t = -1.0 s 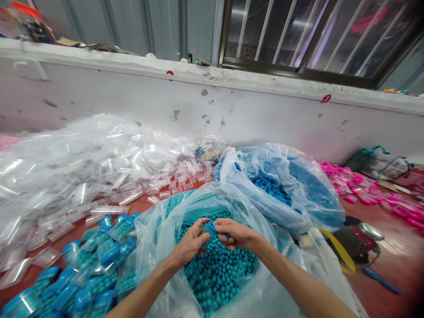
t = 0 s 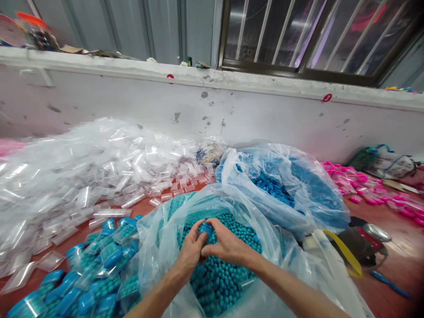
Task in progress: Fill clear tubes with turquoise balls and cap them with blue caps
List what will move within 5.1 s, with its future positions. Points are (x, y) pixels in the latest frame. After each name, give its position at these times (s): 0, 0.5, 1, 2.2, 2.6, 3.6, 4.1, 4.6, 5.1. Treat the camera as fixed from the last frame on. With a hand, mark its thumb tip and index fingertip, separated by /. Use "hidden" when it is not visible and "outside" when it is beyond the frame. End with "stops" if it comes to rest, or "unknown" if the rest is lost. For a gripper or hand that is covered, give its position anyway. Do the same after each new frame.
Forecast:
clear tube of turquoise balls: (203, 241) (204, 248) (108, 266) hidden hidden hidden hidden hidden hidden
blue cap: (205, 229) (201, 229) (117, 254) hidden hidden hidden hidden hidden hidden
left hand: (209, 230)/(206, 220) (207, 231)/(206, 228) (118, 255)/(121, 242) (209, 243)/(209, 239) (212, 238)/(207, 236) (211, 240)/(206, 239) (211, 239)/(205, 238) (215, 240)/(210, 238) (213, 238)/(207, 235)
right hand: (204, 249)/(202, 227) (194, 258)/(197, 222) (193, 257)/(193, 251) (249, 229)/(245, 235) (221, 218)/(216, 219) (252, 228)/(247, 225) (249, 229)/(242, 227) (260, 244)/(253, 236) (241, 231)/(232, 228)

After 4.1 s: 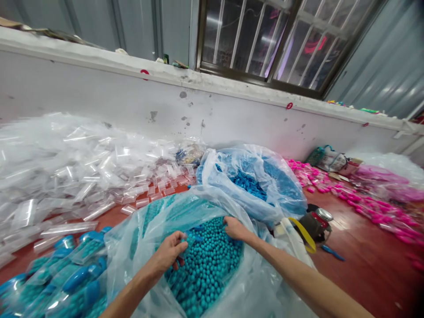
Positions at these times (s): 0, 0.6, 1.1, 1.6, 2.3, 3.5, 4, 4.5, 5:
clear tube of turquoise balls: (180, 247) (184, 248) (182, 247) (181, 248) (180, 255) (187, 264) (189, 265) (185, 272) (168, 255)
blue cap: hidden hidden hidden hidden hidden hidden (196, 250) (187, 257) (172, 235)
left hand: (192, 242)/(186, 241) (196, 242)/(191, 241) (193, 240)/(188, 238) (192, 242)/(186, 241) (192, 246)/(188, 244) (197, 257)/(193, 252) (199, 255)/(197, 249) (194, 255)/(191, 248) (179, 236)/(177, 230)
right hand: (229, 226)/(223, 225) (239, 239)/(233, 232) (221, 229)/(213, 228) (184, 211)/(185, 206) (206, 227)/(202, 228) (225, 227)/(222, 224) (202, 253)/(192, 258) (197, 259)/(193, 272) (175, 232)/(172, 225)

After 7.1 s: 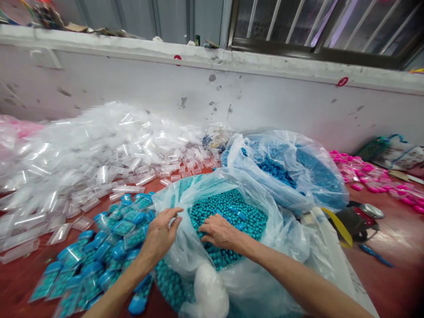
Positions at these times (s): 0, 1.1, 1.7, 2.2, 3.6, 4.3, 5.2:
clear tube of turquoise balls: hidden (205, 220) (209, 223) (213, 228) (209, 228) (206, 227) (204, 221)
blue cap: hidden hidden (215, 210) (217, 219) (211, 216) (207, 217) (203, 206)
left hand: (180, 216)/(184, 209) (210, 211)/(212, 210) (216, 214)/(217, 210) (219, 224)/(219, 209) (214, 221)/(214, 208) (212, 221)/(212, 214) (210, 207)/(208, 203)
right hand: (203, 240)/(203, 235) (228, 210)/(226, 207) (221, 214)/(216, 210) (221, 221)/(227, 224) (215, 214)/(220, 224) (212, 218)/(216, 228) (201, 227)/(200, 202)

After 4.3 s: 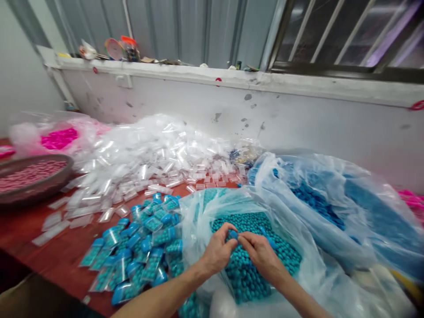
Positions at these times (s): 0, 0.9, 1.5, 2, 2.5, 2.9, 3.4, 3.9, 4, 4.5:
blue cap: (233, 236) (229, 223) (223, 232) hidden hidden hidden hidden hidden hidden hidden
blue-capped tube of turquoise balls: hidden hidden hidden hidden (158, 223) (159, 228) (155, 224) (173, 237) (181, 239) (187, 240)
left hand: (237, 242)/(237, 235) (238, 226)/(235, 221) (232, 233)/(232, 233) (135, 213)/(138, 205) (147, 236)/(151, 223) (146, 237)/(149, 222) (156, 225)/(162, 219) (176, 240)/(177, 237) (179, 240)/(181, 236) (186, 236)/(185, 226)
right hand: (239, 239)/(241, 251) (225, 245)/(226, 218) (222, 253)/(224, 219) (179, 220)/(180, 227) (162, 231)/(170, 220) (166, 229)/(167, 226) (158, 216)/(159, 218) (175, 228)/(177, 232) (181, 226)/(176, 230) (182, 263)/(190, 222)

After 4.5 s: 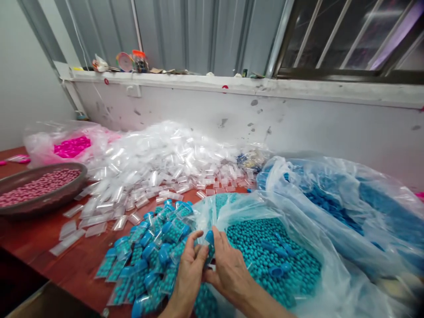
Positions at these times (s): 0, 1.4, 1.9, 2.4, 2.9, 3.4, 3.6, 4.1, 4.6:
clear tube of turquoise balls: hidden hidden (243, 235) (244, 245) (229, 231) (248, 242) (249, 241) (244, 237) (251, 241)
left hand: (208, 243)/(204, 233) (214, 230)/(215, 224) (243, 241)/(249, 230) (247, 254)/(255, 239) (231, 234)/(236, 227) (244, 247)/(253, 244) (248, 245)/(251, 243) (248, 234)/(247, 231) (258, 242)/(254, 239)
right hand: (204, 270)/(209, 228) (235, 259)/(231, 244) (253, 240)/(241, 233) (252, 242)/(247, 241) (252, 244)/(248, 240) (256, 246)/(251, 239) (258, 249)/(253, 242) (263, 243)/(257, 244) (261, 245)/(255, 241)

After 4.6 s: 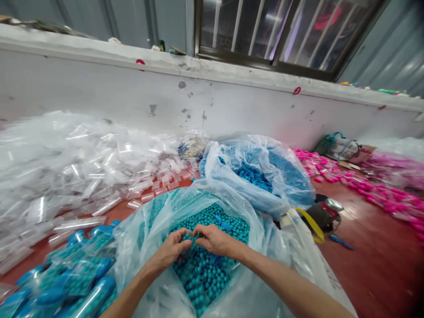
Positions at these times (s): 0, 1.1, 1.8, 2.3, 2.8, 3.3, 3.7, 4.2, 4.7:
clear tube of turquoise balls: (188, 243) (190, 244) (190, 246) (191, 249) (190, 251) (191, 252) (191, 256) (191, 257) (193, 285)
blue cap: hidden hidden (193, 233) (192, 235) (192, 236) (193, 238) (191, 242) (193, 240) (190, 263)
left hand: (194, 241)/(192, 238) (198, 240)/(197, 237) (197, 240)/(196, 227) (196, 238)/(195, 229) (195, 242)/(194, 228) (196, 242)/(195, 227) (198, 243)/(196, 235) (198, 249)/(193, 231) (198, 272)/(194, 247)
right hand: (199, 241)/(194, 239) (204, 227)/(202, 224) (197, 232)/(190, 229) (199, 236)/(195, 244) (204, 239)/(194, 241) (203, 237)/(196, 238) (202, 246)/(191, 250) (201, 242)/(196, 236) (189, 301)/(189, 250)

